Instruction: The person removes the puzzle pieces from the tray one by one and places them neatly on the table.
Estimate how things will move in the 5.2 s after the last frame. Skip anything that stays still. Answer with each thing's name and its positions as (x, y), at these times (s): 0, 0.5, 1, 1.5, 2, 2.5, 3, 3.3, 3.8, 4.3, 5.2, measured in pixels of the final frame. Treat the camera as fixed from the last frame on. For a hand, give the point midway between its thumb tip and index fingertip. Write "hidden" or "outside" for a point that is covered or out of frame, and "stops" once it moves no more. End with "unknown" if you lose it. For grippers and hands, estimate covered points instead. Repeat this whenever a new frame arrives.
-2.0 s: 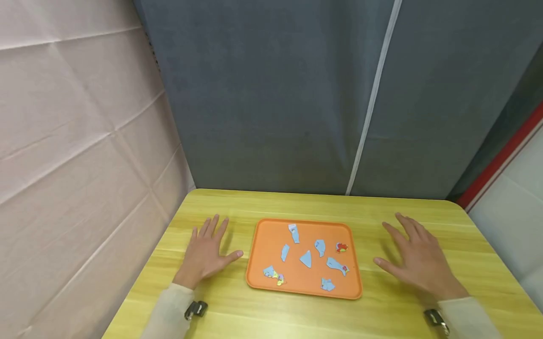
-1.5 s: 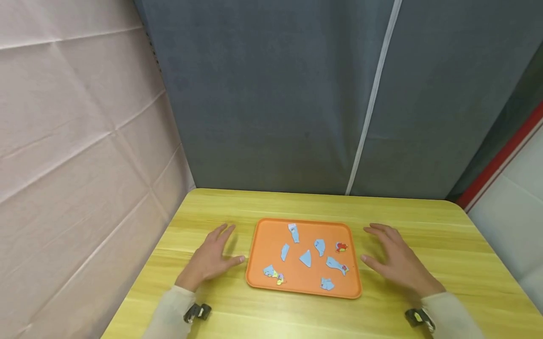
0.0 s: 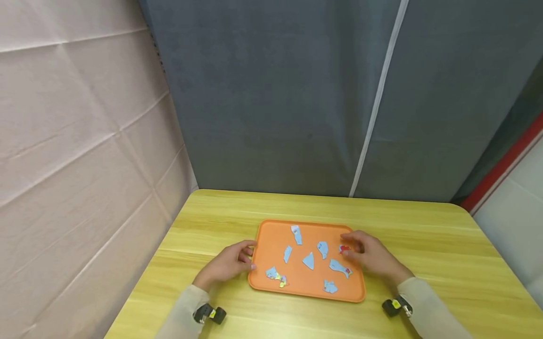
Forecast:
red and yellow puzzle piece: (344, 249) (345, 248) (345, 249) (349, 251) (353, 249) (368, 261) (373, 277) (374, 282) (375, 285) stops
right hand: (343, 247) (341, 248) (341, 253) (344, 255) (350, 254) (367, 262) (371, 276) (374, 284) (375, 285) (372, 281) (351, 269)

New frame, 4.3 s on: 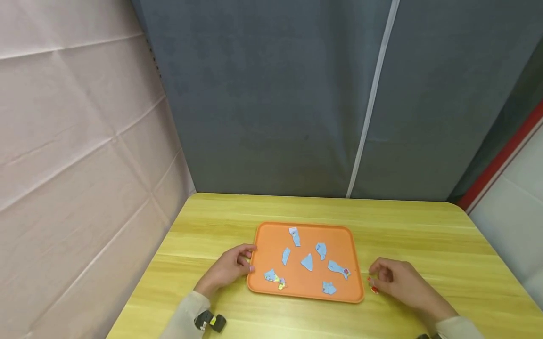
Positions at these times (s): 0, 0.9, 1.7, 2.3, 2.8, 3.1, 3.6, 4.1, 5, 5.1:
long blue puzzle piece with pink spot: (339, 268) (339, 268) (337, 271) (338, 273) (338, 273) (339, 266) (341, 264) (344, 260) (361, 265) (364, 265)
right hand: (371, 281) (349, 270) (339, 274) (341, 276) (341, 276) (339, 266) (339, 264) (343, 260) (360, 263) (362, 263)

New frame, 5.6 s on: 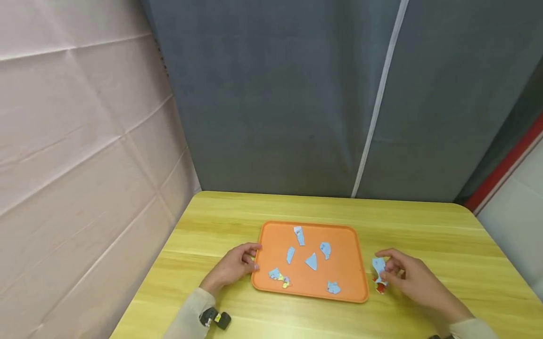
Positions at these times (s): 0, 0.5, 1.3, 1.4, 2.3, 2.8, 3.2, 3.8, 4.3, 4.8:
long blue puzzle piece with pink spot: (379, 269) (389, 275) (393, 283) (393, 283) (395, 289) (395, 289) (395, 289) (395, 289) hidden hidden
right hand: (378, 267) (388, 272) (392, 281) (392, 281) (389, 273) (376, 263) (368, 258) (348, 251) (333, 250) (327, 252)

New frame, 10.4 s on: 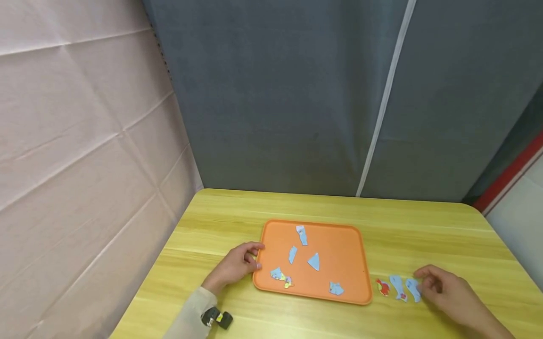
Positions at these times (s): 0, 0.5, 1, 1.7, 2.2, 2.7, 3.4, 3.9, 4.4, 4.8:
right hand: (419, 285) (411, 277) (395, 269) (376, 257) (354, 257) (339, 271) (332, 287) (333, 292) (334, 291) (334, 284)

